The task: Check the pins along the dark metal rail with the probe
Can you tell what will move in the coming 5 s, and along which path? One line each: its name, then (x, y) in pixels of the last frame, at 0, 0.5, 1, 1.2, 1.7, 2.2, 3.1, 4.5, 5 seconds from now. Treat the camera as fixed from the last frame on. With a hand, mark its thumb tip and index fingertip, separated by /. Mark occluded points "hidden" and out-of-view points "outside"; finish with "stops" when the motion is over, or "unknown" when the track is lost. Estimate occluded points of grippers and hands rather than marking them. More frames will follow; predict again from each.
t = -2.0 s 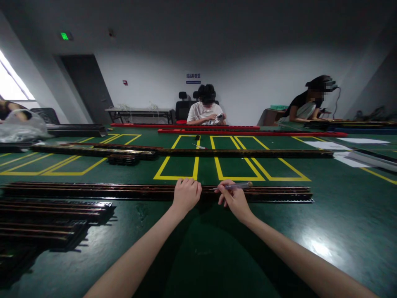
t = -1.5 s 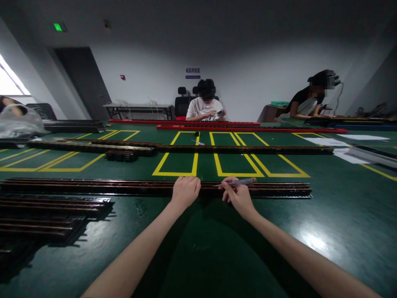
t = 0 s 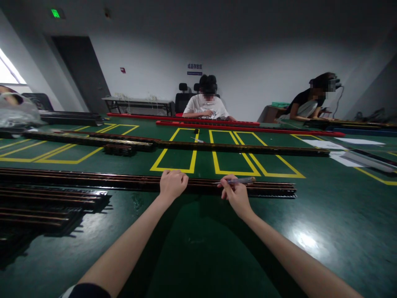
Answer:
clear pen-shaped probe: (238, 181) (237, 181) (236, 181) (237, 182) (237, 181) (238, 182) (238, 182) (251, 180) (250, 181)
right hand: (222, 179)/(220, 185) (220, 181)/(219, 186) (220, 180)/(219, 185) (220, 181)/(219, 186) (220, 180)/(219, 185) (219, 181)/(219, 185) (219, 181)/(219, 185) (237, 176)/(234, 181) (234, 178)/(234, 183)

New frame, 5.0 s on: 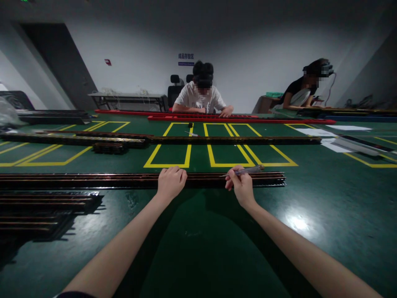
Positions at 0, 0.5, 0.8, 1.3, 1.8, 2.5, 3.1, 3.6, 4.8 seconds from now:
clear pen-shaped probe: (244, 171) (238, 170) (230, 170) (234, 172) (235, 171) (239, 171) (239, 170) (234, 174) (237, 172)
long dark metal rail with copper strips: (138, 180) (134, 181) (133, 180) (131, 181) (127, 181) (126, 182) (127, 181) (124, 181) (118, 183)
left hand: (186, 170)/(184, 177) (187, 169)/(185, 174) (191, 171)/(189, 175) (190, 170)/(188, 175) (178, 169)/(178, 176) (178, 169)/(178, 177) (201, 174)/(201, 173) (194, 171)/(193, 176) (182, 171)/(182, 177)
right hand: (229, 169)/(229, 175) (222, 170)/(222, 175) (213, 170)/(215, 175) (218, 171)/(218, 176) (218, 172)/(219, 176) (223, 170)/(223, 175) (222, 170)/(222, 176) (216, 174)/(216, 179) (219, 174)/(218, 178)

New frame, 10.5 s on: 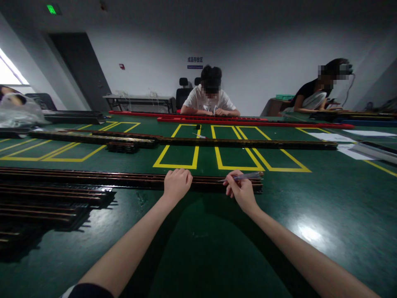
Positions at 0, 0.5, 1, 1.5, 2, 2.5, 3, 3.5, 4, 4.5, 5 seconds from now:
left hand: (190, 172)/(191, 177) (190, 172)/(190, 178) (190, 172)/(191, 177) (190, 172)/(190, 177) (199, 173)/(197, 175) (210, 173)/(206, 180) (207, 173)/(203, 180) (200, 173)/(197, 179) stops

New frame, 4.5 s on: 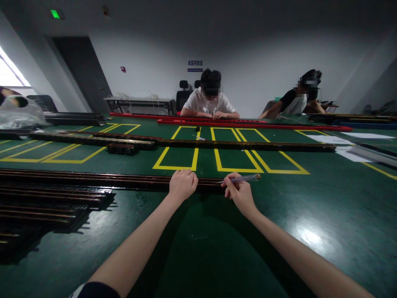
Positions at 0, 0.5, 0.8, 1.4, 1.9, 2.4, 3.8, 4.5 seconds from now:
clear pen-shaped probe: (242, 179) (242, 179) (242, 179) (242, 178) (242, 179) (242, 179) (253, 179) (256, 177)
right hand: (224, 178)/(224, 183) (223, 178)/(224, 183) (223, 178)/(224, 183) (224, 178)/(224, 183) (225, 178)/(224, 183) (224, 178)/(224, 182) (236, 176)/(235, 180) (240, 175)/(239, 180)

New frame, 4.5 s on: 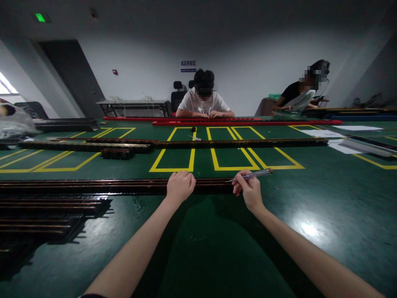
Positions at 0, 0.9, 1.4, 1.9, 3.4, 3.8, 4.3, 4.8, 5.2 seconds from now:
clear pen-shaped probe: (252, 175) (253, 174) (252, 175) (260, 173) (262, 170) (263, 169) (267, 169) (269, 171) (244, 191)
long dark metal rail with copper strips: (115, 187) (124, 185) (137, 185) (139, 186) (138, 186) (138, 186) (138, 186) (136, 185) (123, 186)
left hand: (194, 175)/(192, 182) (193, 174)/(191, 180) (215, 175)/(211, 178) (219, 177)/(215, 178) (219, 177)/(216, 177) (219, 178)/(216, 177) (218, 177)/(216, 177) (204, 176)/(203, 175) (161, 174)/(159, 177)
right hand: (236, 174)/(236, 178) (236, 175)/(236, 178) (235, 175)/(235, 178) (244, 171)/(244, 175) (246, 170)/(247, 174) (249, 168)/(248, 172) (255, 166)/(253, 169) (252, 167)/(249, 171) (229, 179)/(223, 175)

